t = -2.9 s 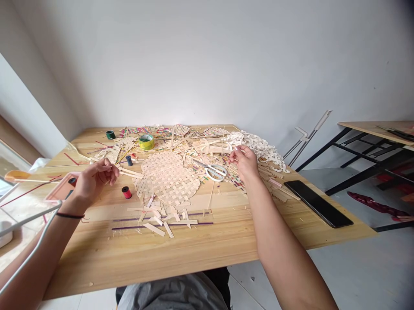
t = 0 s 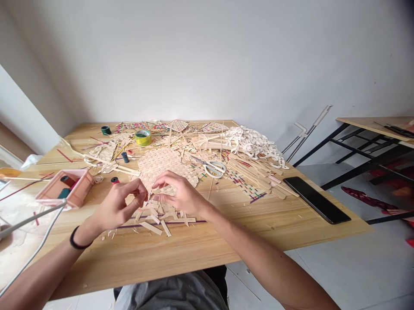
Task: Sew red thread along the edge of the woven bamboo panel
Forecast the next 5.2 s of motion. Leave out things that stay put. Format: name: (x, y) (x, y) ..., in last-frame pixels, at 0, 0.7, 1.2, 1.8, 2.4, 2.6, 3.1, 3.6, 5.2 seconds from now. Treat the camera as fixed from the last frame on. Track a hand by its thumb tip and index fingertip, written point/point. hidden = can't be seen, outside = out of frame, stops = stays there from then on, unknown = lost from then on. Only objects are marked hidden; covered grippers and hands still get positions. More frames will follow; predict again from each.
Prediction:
length of red thread: (149, 191) (156, 191) (152, 178) (154, 169) (155, 167) (155, 166) (157, 164) (162, 163) (181, 155)
left hand: (146, 197)/(144, 202) (146, 192)/(144, 197) (128, 173)/(124, 180) (119, 168)/(116, 173) (115, 166)/(111, 171) (114, 165)/(108, 170) (113, 166)/(109, 170) (113, 165)/(109, 171) (102, 161)/(97, 166)
right hand: (151, 200)/(153, 192) (162, 186)/(165, 187) (171, 175)/(173, 178) (183, 166)/(185, 167) (191, 161)/(194, 164) (192, 162)/(194, 163) (196, 158)/(198, 160) (206, 154)/(208, 155) (262, 140)/(266, 141)

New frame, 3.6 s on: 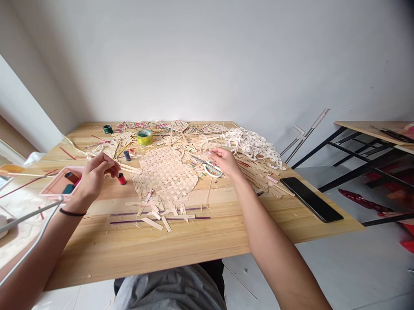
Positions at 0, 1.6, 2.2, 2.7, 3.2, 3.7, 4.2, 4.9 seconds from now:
length of red thread: (164, 161) (183, 154) (266, 177) (190, 232) (118, 169) (136, 177) (142, 185) (143, 177)
left hand: (117, 162)/(112, 168) (106, 159)/(101, 163) (103, 158)/(98, 161) (106, 159)/(101, 163) (114, 164)/(110, 170) (127, 169)/(123, 178) (140, 181)/(136, 188) (133, 174)/(129, 181)
right hand: (206, 153)/(208, 154) (259, 141)/(263, 141) unknown

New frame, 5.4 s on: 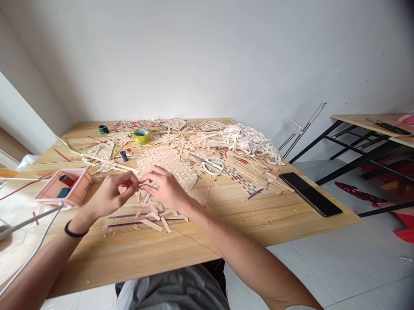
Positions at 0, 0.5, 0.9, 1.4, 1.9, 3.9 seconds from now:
length of red thread: (140, 184) (142, 181) (142, 181) (145, 176) (153, 169) (253, 167)
left hand: (139, 186)/(137, 190) (143, 185)/(142, 179) (151, 191)/(151, 191) (143, 181)/(144, 195) (136, 178)/(135, 190) (124, 172)/(117, 182)
right hand: (139, 188)/(140, 185) (142, 181)/(141, 183) (140, 179)/(140, 180) (149, 169)/(151, 169) (167, 153)/(168, 155) unknown

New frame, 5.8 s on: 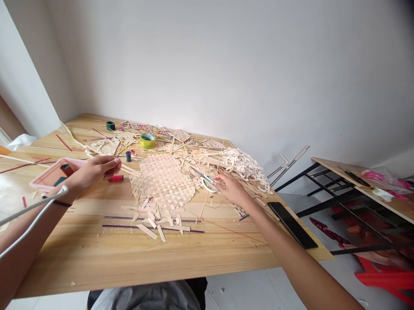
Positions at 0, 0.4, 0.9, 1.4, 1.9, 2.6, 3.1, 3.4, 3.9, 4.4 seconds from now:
white-handled scissors: (205, 179) (205, 179) (192, 191) (143, 194) (135, 189) (134, 189) (132, 192) (132, 192) (165, 212) (217, 182)
length of red thread: hidden (219, 227) (221, 230) (120, 165) (120, 166) (117, 168) (116, 169) (116, 168) (118, 164) (217, 222)
right hand: (215, 183)/(212, 183) (210, 183)/(210, 178) (189, 200)/(190, 184) (142, 200)/(147, 189) (133, 192)/(138, 182) (133, 193)/(137, 183) (132, 196)/(135, 186) (132, 196)/(135, 187) (162, 214)/(156, 204) (215, 182)/(219, 180)

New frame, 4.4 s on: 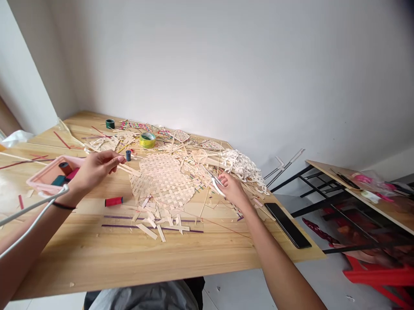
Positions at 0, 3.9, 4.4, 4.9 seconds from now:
white-handled scissors: (215, 183) (229, 181) stops
length of red thread: (217, 223) (197, 219) (211, 240) (222, 255)
right hand: (214, 182)/(217, 181) (332, 214)/(338, 204) (314, 222)/(313, 212) (222, 191)/(216, 189)

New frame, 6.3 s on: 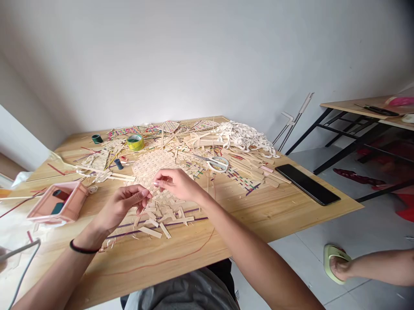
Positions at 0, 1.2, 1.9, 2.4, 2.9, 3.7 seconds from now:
length of red thread: (191, 252) (190, 253) (182, 256) (181, 257) stops
left hand: (149, 193)/(150, 201) (149, 197)/(152, 202) (144, 185)/(147, 185) (143, 185)/(142, 186) (142, 183)/(145, 188) (143, 183)/(141, 187)
right hand: (154, 184)/(155, 187) (158, 178)/(155, 179) (140, 194)/(138, 193) (140, 193)/(144, 192) (144, 187)/(146, 194) (145, 186)/(146, 190)

